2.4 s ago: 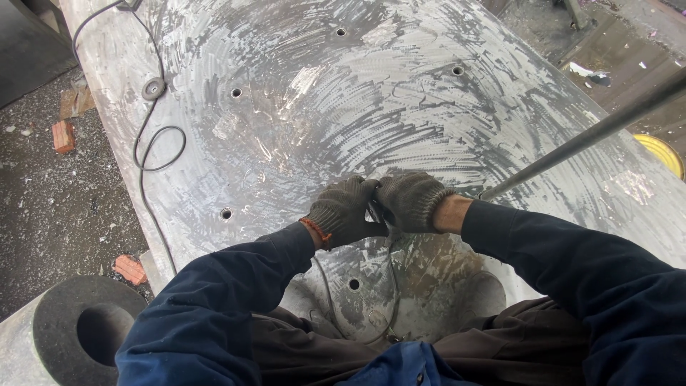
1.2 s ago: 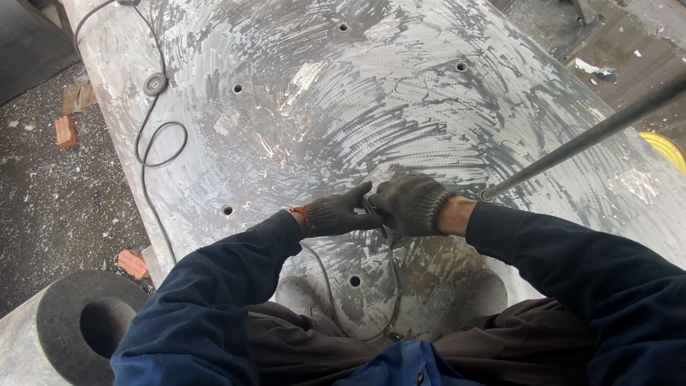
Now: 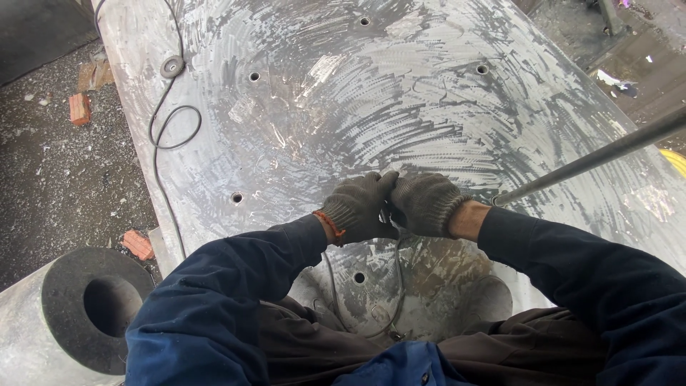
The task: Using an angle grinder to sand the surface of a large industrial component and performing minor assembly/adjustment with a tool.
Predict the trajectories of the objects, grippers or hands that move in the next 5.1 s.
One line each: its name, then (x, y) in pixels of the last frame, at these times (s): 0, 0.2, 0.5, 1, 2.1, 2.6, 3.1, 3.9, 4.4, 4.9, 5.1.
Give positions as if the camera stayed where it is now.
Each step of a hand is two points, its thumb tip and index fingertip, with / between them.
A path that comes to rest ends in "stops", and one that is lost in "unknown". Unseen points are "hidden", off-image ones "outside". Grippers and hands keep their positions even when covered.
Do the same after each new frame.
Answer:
left hand: (400, 236)/(397, 173) (394, 239)/(394, 171) (394, 238)/(393, 173) (400, 229)/(394, 173) (397, 220)/(382, 176) (397, 219)/(382, 181) (397, 218)/(386, 180) (398, 224)/(389, 174) (391, 203)/(384, 178) (390, 207)/(384, 183) (391, 208)/(386, 188)

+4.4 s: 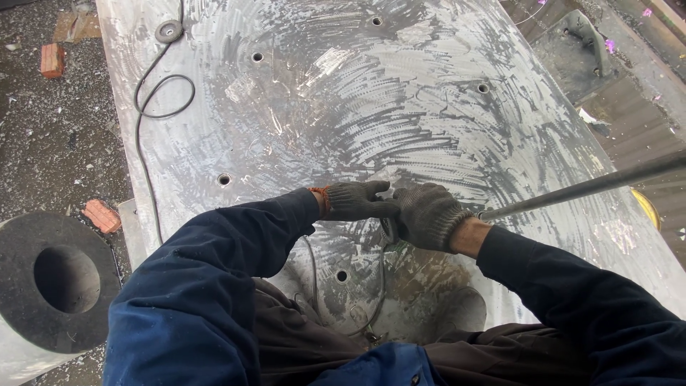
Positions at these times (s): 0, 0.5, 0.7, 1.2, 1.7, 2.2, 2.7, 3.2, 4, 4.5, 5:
left hand: (393, 209)/(384, 184) (391, 213)/(384, 188) (392, 214)/(385, 194) (398, 232)/(395, 189) (397, 232)/(394, 189) (407, 240)/(411, 178) (398, 222)/(390, 188) (399, 224)/(391, 188) (404, 238)/(405, 185) (409, 239)/(409, 180) (401, 250)/(413, 181)
right hand: (394, 226)/(400, 207) (396, 228)/(400, 205) (396, 228)/(402, 206) (394, 238)/(402, 213) (394, 238)/(401, 212) (395, 227)/(409, 209) (391, 230)/(402, 214) (392, 231)/(403, 214) (403, 228)/(414, 209) (404, 231)/(413, 210) (399, 235)/(411, 219)

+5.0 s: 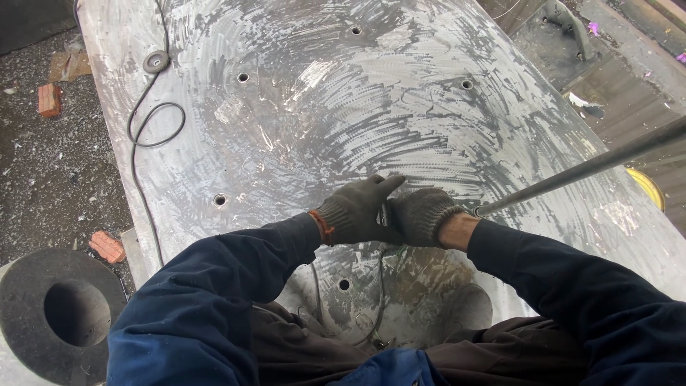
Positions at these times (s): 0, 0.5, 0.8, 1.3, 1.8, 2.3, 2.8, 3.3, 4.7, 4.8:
left hand: (393, 251)/(400, 180) (394, 238)/(393, 191) (394, 238)/(392, 191) (394, 238)/(392, 191) (394, 238)/(393, 191) (393, 238)/(391, 192) (394, 237)/(391, 191) (394, 237)/(391, 192) (401, 255)/(407, 187) (395, 255)/(404, 185)

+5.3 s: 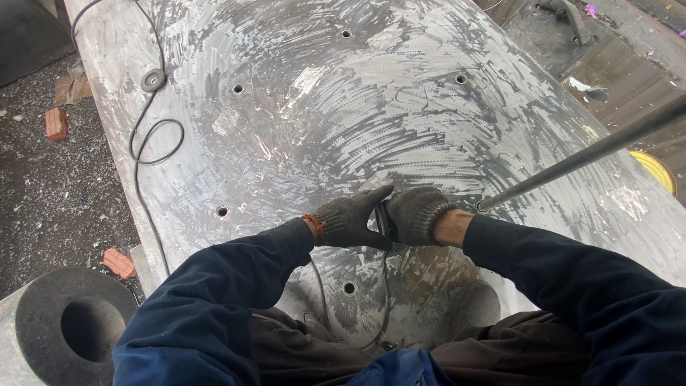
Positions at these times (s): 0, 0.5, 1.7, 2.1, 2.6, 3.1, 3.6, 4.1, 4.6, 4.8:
left hand: (389, 249)/(387, 187) (386, 250)/(387, 188) (386, 250)/(388, 190) (388, 248)/(388, 189) (384, 245)/(397, 184) (384, 232)/(379, 187) (384, 246)/(397, 180) (391, 243)/(396, 181) stops
right hand: (395, 234)/(402, 217) (393, 234)/(400, 217) (394, 234)/(401, 215) (395, 232)/(402, 215) (392, 229)/(404, 212) (385, 237)/(389, 214) (388, 231)/(393, 215) (390, 228)/(398, 211) (385, 233)/(389, 211) (389, 230)/(393, 210)

